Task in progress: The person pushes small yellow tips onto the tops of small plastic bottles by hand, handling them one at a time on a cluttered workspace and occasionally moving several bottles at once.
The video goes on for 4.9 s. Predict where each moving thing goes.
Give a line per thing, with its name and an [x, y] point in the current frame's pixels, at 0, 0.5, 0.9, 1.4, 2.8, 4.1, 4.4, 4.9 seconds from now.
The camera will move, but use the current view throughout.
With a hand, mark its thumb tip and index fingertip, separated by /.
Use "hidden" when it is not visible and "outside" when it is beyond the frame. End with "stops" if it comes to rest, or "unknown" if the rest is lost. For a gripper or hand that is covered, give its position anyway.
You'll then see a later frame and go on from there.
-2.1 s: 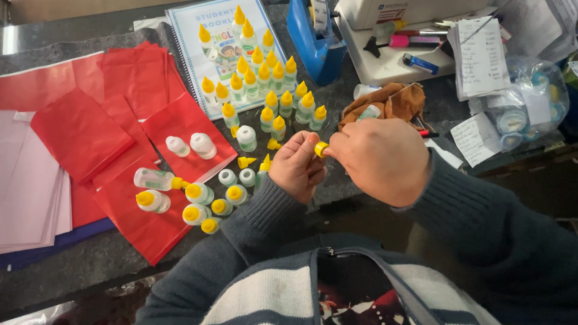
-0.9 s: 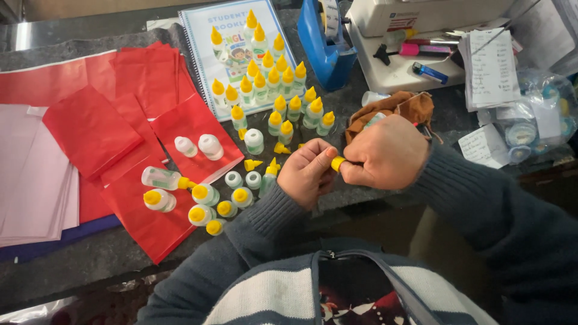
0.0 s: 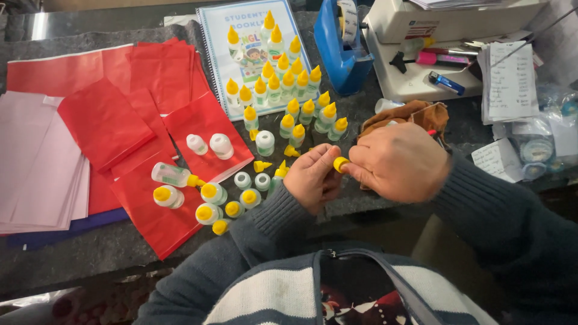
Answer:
red-handled metal tool: [431, 134] [442, 157] [436, 151] [429, 129] hidden [369, 157] [365, 159] [362, 158]
left hand: [332, 148]/[335, 161] [329, 146]/[332, 157] [330, 147]/[331, 156] [339, 154]/[339, 163] [326, 143]/[332, 153] [324, 145]/[329, 150] [325, 145]/[332, 150] [323, 147]/[342, 151]
right hand: [347, 174]/[366, 169] [344, 166]/[362, 166] [343, 168]/[360, 167] [353, 176]/[370, 172] [353, 164]/[368, 158] [387, 171]/[377, 153] [380, 178]/[370, 158] [371, 169]/[365, 156]

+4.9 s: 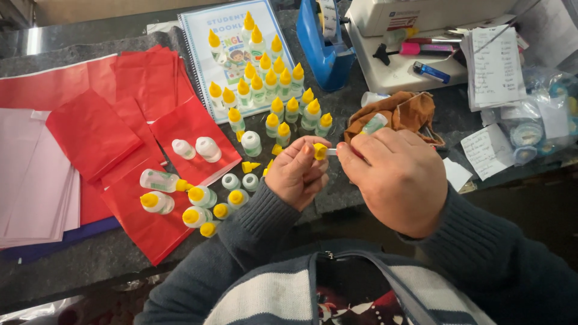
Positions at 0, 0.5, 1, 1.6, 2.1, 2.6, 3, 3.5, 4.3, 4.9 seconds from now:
yellow nozzle cap: [320, 152] [318, 153] [319, 152] [319, 148] [323, 154] [330, 155] [332, 160] [336, 163] [330, 160] [330, 160]
red-handled metal tool: [339, 152] [332, 154] [330, 154] [385, 159] [429, 163] [380, 162] [349, 161] [351, 164] [438, 167] [434, 162]
left hand: [305, 144]/[325, 147] [302, 140]/[320, 152] [304, 140]/[319, 151] [306, 139]/[318, 148] [312, 143]/[325, 153] [322, 147]/[330, 156] [325, 149]/[331, 160] [330, 153]/[338, 165] [320, 147]/[332, 162] [318, 147]/[331, 160]
right hand: [348, 163]/[341, 150] [346, 165]/[339, 150] [344, 165]/[338, 150] [342, 162]/[341, 151] [330, 163]/[351, 165] [334, 163]/[352, 162] [336, 168]/[356, 168] [339, 172]/[362, 170] [335, 165]/[359, 168] [334, 169]/[357, 167]

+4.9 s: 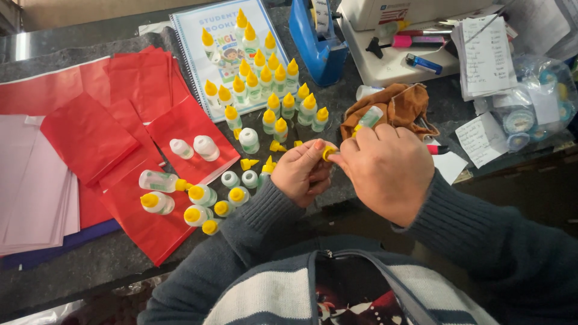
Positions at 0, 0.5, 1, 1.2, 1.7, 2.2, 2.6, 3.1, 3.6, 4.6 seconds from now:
yellow nozzle cap: [329, 153] [329, 153] [327, 150] [330, 153] [335, 164] [337, 166] [336, 166] [333, 163] [336, 169] [340, 166]
red-handled metal tool: [432, 150] [431, 146] [418, 148] [415, 128] [419, 119] [350, 160] [349, 160] [415, 133] [408, 121] [360, 168]
left hand: [317, 141]/[329, 153] [318, 141]/[330, 151] [319, 140]/[327, 151] [323, 144]/[327, 156] [332, 151]/[335, 163] [334, 154]/[337, 168] [333, 153]/[336, 167] [331, 150]/[332, 164] [335, 153]/[334, 169] [334, 153]/[338, 170]
right hand: [334, 161]/[356, 158] [335, 161]/[356, 154] [331, 158]/[349, 151] [335, 163]/[353, 156] [342, 171]/[366, 159] [343, 170]/[365, 166] [341, 169]/[359, 162] [339, 169]/[350, 163] [343, 173]/[353, 166] [349, 174]/[373, 172]

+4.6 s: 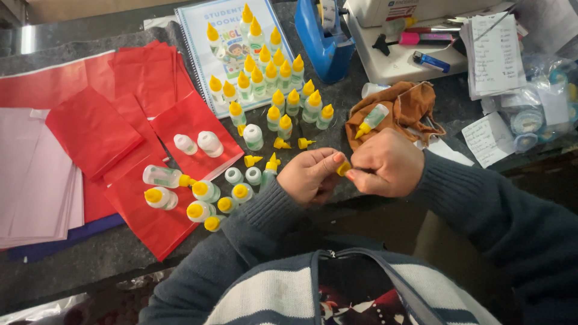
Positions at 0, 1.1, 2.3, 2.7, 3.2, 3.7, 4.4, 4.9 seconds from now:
yellow nozzle cap: [343, 168] [335, 159] [354, 182] hidden hidden hidden [332, 164] [325, 156]
red-handled metal tool: [363, 170] [466, 152] [450, 146] [458, 143] [417, 145] [373, 156] [397, 132] [386, 141]
left hand: [337, 154]/[341, 171] [324, 142]/[336, 161] [358, 174]/[364, 160] [363, 182]/[366, 153] [360, 190]/[360, 165] [351, 191]/[343, 185] [329, 144]/[343, 158] [318, 137]/[334, 140]
right hand: [352, 176]/[376, 175] [378, 169]/[391, 159] [368, 155]/[391, 157] [369, 156]/[397, 155] [395, 153]/[410, 147] [374, 161]/[378, 160] [391, 142]/[383, 130] [374, 149]/[377, 133]

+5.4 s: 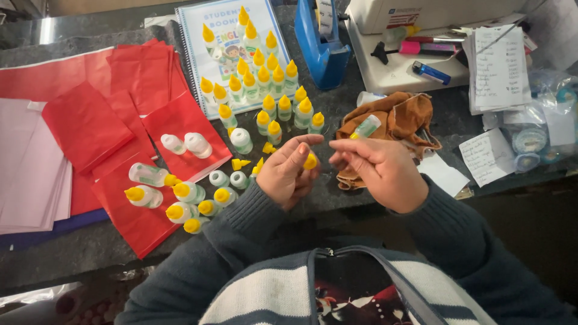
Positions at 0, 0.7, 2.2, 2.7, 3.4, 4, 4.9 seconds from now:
yellow nozzle cap: [310, 161] [312, 163] [242, 178] [224, 166] [236, 124] [184, 135] [190, 131]
small translucent plastic bottle: [198, 145] [198, 145] [198, 145] [198, 145] [198, 145] [182, 144] [126, 143]
left hand: [301, 143]/[319, 140] [309, 147]/[321, 140] [261, 193]/[241, 166] [231, 192]/[212, 147] [173, 139]/[169, 113] [200, 152]/[203, 127] [177, 154]/[168, 126]
right hand: [347, 157]/[334, 146] [358, 143]/[347, 137] [319, 141]/[340, 125] [238, 172]/[229, 160] [240, 134]/[237, 117] [193, 145]/[180, 133] [189, 147]/[189, 124]

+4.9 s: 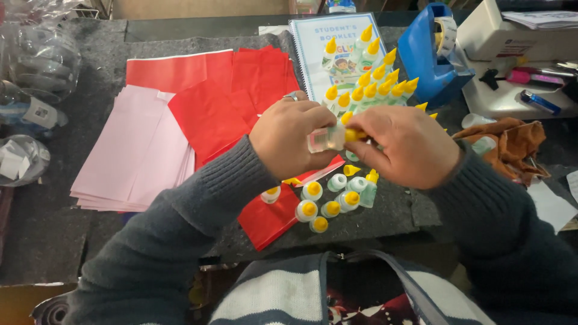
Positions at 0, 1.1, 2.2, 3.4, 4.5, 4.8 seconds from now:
yellow nozzle cap: [353, 135] [333, 116] [288, 67] [323, 100] [335, 120] [337, 124]
small translucent plastic bottle: [326, 139] [305, 118] [305, 101] [300, 115] [306, 125] [308, 129]
small yellow cone tip: hidden hidden [293, 124] [357, 103] [349, 119] [352, 120]
left hand: [333, 155]/[332, 127] [312, 131]/[308, 102] [282, 96]/[305, 83] [312, 132]/[304, 97] [311, 127]/[315, 114] [308, 121]/[319, 119]
right hand: [349, 149]/[352, 127] [344, 103]/[340, 136] [303, 147]/[317, 139] [362, 111]/[354, 97] [356, 130]/[345, 106] [358, 129]/[353, 111]

